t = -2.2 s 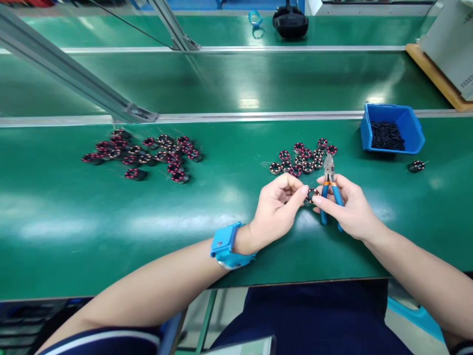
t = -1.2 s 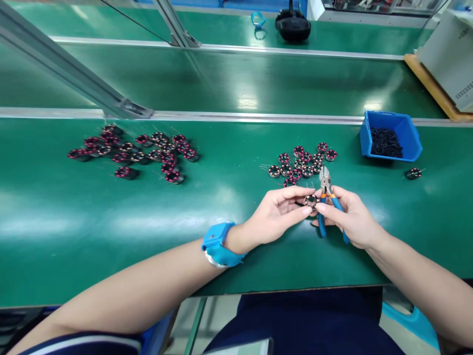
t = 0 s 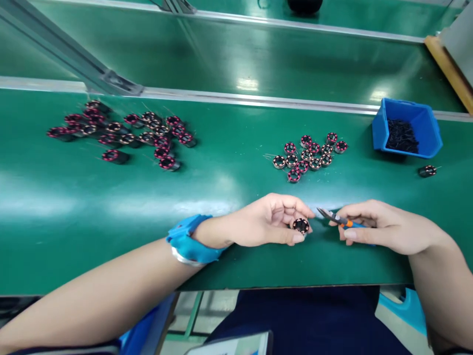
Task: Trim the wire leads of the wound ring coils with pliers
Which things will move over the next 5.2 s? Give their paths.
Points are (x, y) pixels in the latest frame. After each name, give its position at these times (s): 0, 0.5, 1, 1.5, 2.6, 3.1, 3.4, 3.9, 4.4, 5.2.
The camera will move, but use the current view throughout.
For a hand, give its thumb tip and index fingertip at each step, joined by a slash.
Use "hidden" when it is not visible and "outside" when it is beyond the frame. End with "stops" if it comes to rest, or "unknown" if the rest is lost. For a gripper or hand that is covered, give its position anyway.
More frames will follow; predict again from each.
blue-handled cutting pliers: (344, 223) (341, 230) (341, 230) (340, 228) (343, 227) (343, 223) (340, 212) (342, 191) stops
copper-wound ring coil: (300, 226) (298, 235) (297, 235) (298, 236) (282, 228) hidden hidden hidden hidden hidden
copper-wound ring coil: (279, 162) (279, 162) (279, 162) (279, 162) (279, 162) (279, 162) (275, 171) (325, 216) (322, 211) (309, 216)
left hand: (306, 245)/(316, 222) (304, 256)/(319, 232) (302, 259)/(319, 232) (303, 257)/(318, 231) (283, 241)/(285, 227) (276, 183)/(273, 149) (280, 180)/(279, 171) (333, 229)/(321, 210) (324, 204)/(313, 204) (318, 232)/(313, 212)
right hand: (345, 239)/(339, 236) (339, 245)/(343, 248) (338, 248)/(337, 246) (337, 248)/(336, 247) (339, 242)/(343, 247) (340, 237)/(337, 241) (333, 225)/(328, 223) (326, 215)/(327, 195) (323, 205)/(325, 191) (323, 210)/(327, 191)

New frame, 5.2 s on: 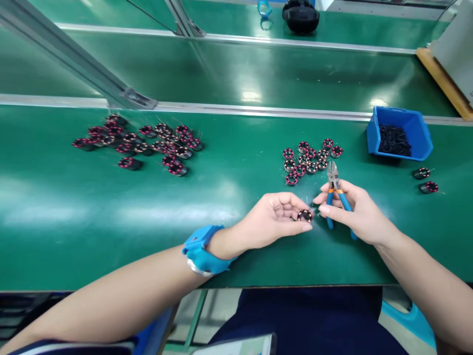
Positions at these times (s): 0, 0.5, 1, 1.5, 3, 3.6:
blue-handled cutting pliers: (335, 190) (342, 182) (341, 222) (339, 226) stops
copper-wound ring coil: (305, 217) (304, 227) (301, 230) (301, 231) (302, 235) (229, 189)
left hand: (313, 232)/(309, 214) (311, 245)/(309, 223) (308, 247)/(316, 228) (307, 249)/(317, 228) (307, 254)/(315, 232) (249, 194)/(239, 175)
right hand: (317, 211)/(322, 193) (323, 197)/(330, 187) (337, 236)/(330, 237) (337, 243)/(327, 240) (334, 243)/(325, 240) (337, 241)/(330, 240)

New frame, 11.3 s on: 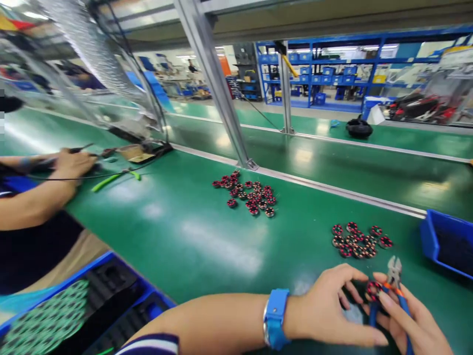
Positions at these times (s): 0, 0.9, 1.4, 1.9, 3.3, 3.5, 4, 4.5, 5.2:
blue-handled cutting pliers: (393, 289) (392, 278) (387, 280) (414, 270) (383, 286) (399, 279) (405, 273) (416, 273) (422, 275)
red-wound ring coil: (374, 291) (365, 296) (367, 302) (338, 287) (288, 219) stops
red-wound ring coil: (338, 230) (338, 230) (338, 230) (338, 230) (354, 303) (353, 298) (353, 301) (332, 284) hidden
copper-wound ring coil: (338, 242) (338, 242) (338, 242) (338, 242) (338, 242) (338, 242) (338, 242) (338, 242) (331, 255)
left hand: outside/(373, 288) (374, 322)/(368, 297) (375, 324)/(372, 304) (336, 294)/(340, 284) (371, 318)/(355, 299) (371, 319)/(352, 296) (373, 326)/(351, 299) (339, 296)/(329, 281) (336, 264)/(344, 236)
right hand: (382, 294)/(371, 279) (372, 295)/(375, 276) (365, 291)/(373, 281) (394, 273)/(396, 263) (362, 296)/(369, 284) (375, 284)/(385, 277) (374, 282)/(385, 270) (391, 274)/(400, 267) (397, 275)/(404, 268)

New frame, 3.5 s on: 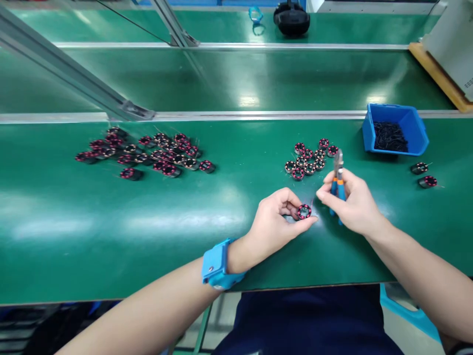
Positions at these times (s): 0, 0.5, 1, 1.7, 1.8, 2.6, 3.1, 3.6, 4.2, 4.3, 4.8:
blue-handled cutting pliers: (338, 180) (343, 173) (351, 170) (356, 169) (353, 171) (327, 188) (343, 172) (341, 177) (326, 188) (327, 187) (344, 175)
red-wound ring coil: (305, 211) (305, 213) (287, 208) hidden hidden hidden hidden hidden hidden hidden hidden
copper-wound ring coil: (290, 167) (290, 167) (290, 167) (281, 186) (278, 187) (300, 203) (309, 216) (309, 216) (309, 213) (311, 216) (271, 203)
left hand: (318, 220)/(301, 211) (320, 224)/(300, 214) (292, 216)/(280, 208) (286, 192)/(287, 163) (288, 194)/(290, 182) (309, 210)/(298, 203) (323, 225)/(309, 218) (325, 227)/(309, 221) (324, 223)/(304, 218) (325, 227)/(304, 221) (282, 204)/(271, 201)
right hand: (318, 193)/(326, 184) (317, 192)/(327, 178) (331, 179)/(339, 170) (335, 178)/(342, 170) (332, 181)/(339, 173) (306, 210)/(314, 195) (319, 186)/(331, 176) (316, 194)/(329, 183) (307, 209)/(318, 195) (308, 203)/(318, 193) (322, 187)/(332, 178)

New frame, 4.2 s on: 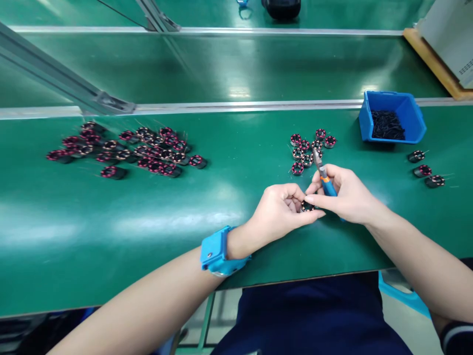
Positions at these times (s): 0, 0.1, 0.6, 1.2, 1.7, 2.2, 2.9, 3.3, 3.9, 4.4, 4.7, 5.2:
blue-handled cutting pliers: (324, 178) (325, 178) (343, 165) (340, 169) (335, 179) (332, 178) (329, 181) (330, 180) (330, 179) (332, 174) (330, 176) (331, 212)
copper-wound ring coil: (308, 205) (310, 208) (268, 197) (188, 175) stops
red-wound ring coil: (297, 169) (297, 169) (297, 169) (304, 184) (317, 200) (317, 202) (316, 206) (316, 204) (316, 204) (315, 187) (307, 188) (284, 218)
left hand: (324, 214)/(303, 211) (324, 219)/(303, 214) (279, 198)/(268, 195) (309, 189)/(311, 167) (328, 219)/(309, 204) (304, 186)/(294, 187) (298, 174)/(291, 191) (298, 177)/(287, 195) (315, 195)/(298, 204) (328, 214)/(314, 175) (317, 197)/(309, 185) (294, 234)/(302, 216)
right hand: (306, 201)/(316, 187) (306, 195)/(316, 185) (321, 178)/(330, 168) (319, 185)/(328, 178) (318, 202)/(324, 190) (316, 203)/(323, 189) (315, 205)/(319, 191) (314, 204)/(319, 189) (314, 202)/(317, 186) (310, 189)/(316, 178) (309, 191)/(316, 182) (328, 235)/(318, 227)

